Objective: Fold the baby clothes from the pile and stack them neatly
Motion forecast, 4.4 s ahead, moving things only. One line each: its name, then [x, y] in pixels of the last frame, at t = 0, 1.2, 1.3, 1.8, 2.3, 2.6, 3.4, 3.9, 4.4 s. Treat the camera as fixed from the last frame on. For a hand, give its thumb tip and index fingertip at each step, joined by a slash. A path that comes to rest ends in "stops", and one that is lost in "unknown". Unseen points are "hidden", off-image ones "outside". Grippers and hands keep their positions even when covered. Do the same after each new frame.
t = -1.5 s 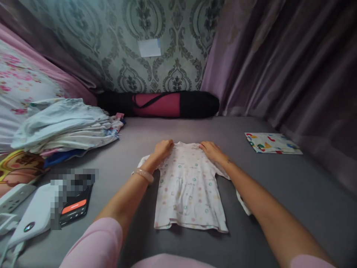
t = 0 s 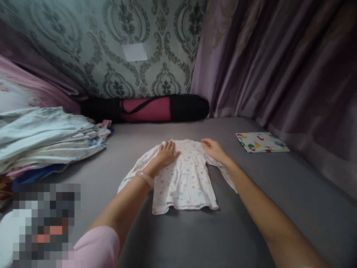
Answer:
left hand: [179, 152]/[174, 144] [207, 153]/[204, 146] [207, 154]/[204, 146] [207, 152]/[203, 144] [209, 154]/[203, 145] [210, 155]/[205, 145] [209, 156]/[204, 145] [210, 156]/[204, 145] [171, 152]/[170, 143]
right hand: [203, 144]/[200, 141] [266, 172]/[253, 171] [266, 167]/[256, 166] [251, 156]/[251, 155] [255, 157]/[253, 157] [239, 152]/[237, 150] [218, 155]/[222, 150] [242, 162]/[248, 158] [215, 150]/[216, 146]

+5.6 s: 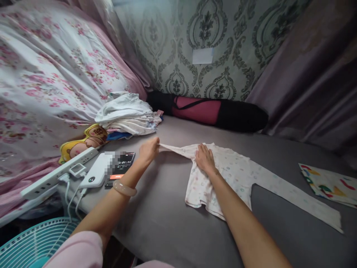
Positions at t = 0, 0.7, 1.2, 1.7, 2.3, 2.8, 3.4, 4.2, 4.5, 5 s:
left hand: [158, 146]/[160, 144] [153, 146]/[154, 148] [157, 143]/[154, 142] [155, 144]/[154, 143] [193, 148]/[192, 143] [193, 150]/[187, 145] [164, 147]/[158, 142] [176, 180]/[173, 184] [190, 207]/[188, 196] [187, 206]/[193, 204]
right hand: [197, 151]/[199, 146] [197, 151]/[199, 146] [196, 151]/[199, 146] [196, 151]/[199, 145] [196, 153]/[198, 145] [196, 152]/[198, 145] [196, 152]/[201, 145] [260, 194]/[256, 198] [251, 245]/[251, 230] [265, 241]/[245, 226]

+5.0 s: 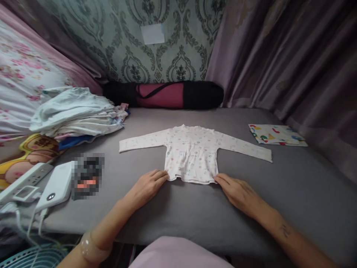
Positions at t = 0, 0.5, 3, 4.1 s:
left hand: [164, 183]/[171, 179] [157, 177]/[164, 178] [180, 145]/[184, 135] [222, 145]/[219, 146]
right hand: [227, 185]/[213, 181] [230, 182]/[223, 184] [172, 202]/[164, 198] [222, 179]/[221, 180]

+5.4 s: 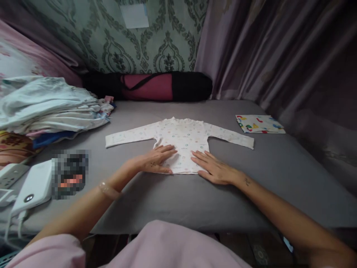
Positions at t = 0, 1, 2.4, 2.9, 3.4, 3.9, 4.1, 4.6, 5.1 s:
left hand: [171, 173]/[179, 153] [172, 157]/[172, 159] [204, 131]/[204, 125] [209, 137]/[205, 125] [210, 138]/[207, 123] [201, 134]/[202, 123] [194, 126]/[193, 119] unknown
right hand: [199, 173]/[191, 159] [197, 154]/[197, 156] [250, 133]/[254, 129] [251, 113]/[256, 111] [208, 102]/[211, 98] [209, 103]/[211, 100] [206, 103]/[209, 100] [185, 115]/[185, 117] [190, 128]/[189, 122]

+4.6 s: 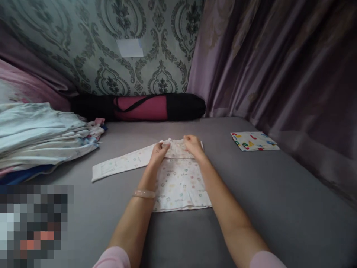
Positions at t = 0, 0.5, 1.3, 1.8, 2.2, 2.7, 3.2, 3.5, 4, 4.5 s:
right hand: [182, 138]/[181, 140] [188, 150]/[186, 143] [200, 142]/[199, 143] [178, 152]/[177, 143] [178, 153]/[181, 145] [191, 153]/[197, 144] [198, 162]/[197, 151] [204, 187]/[199, 172] [221, 212]/[212, 207] [167, 152]/[163, 149]

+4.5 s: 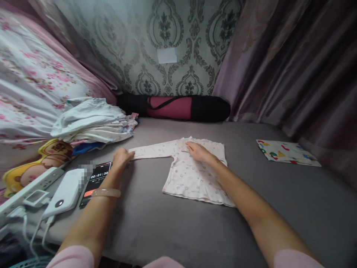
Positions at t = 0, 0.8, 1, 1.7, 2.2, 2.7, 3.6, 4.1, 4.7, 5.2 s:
right hand: [189, 147]/[185, 145] [172, 146]/[177, 140] [175, 144]/[177, 140] [215, 139]/[206, 141] [213, 145]/[211, 143] [224, 149]/[220, 147] [199, 152]/[202, 144] [210, 153]/[214, 146] [221, 185]/[217, 169] [239, 215]/[229, 203]

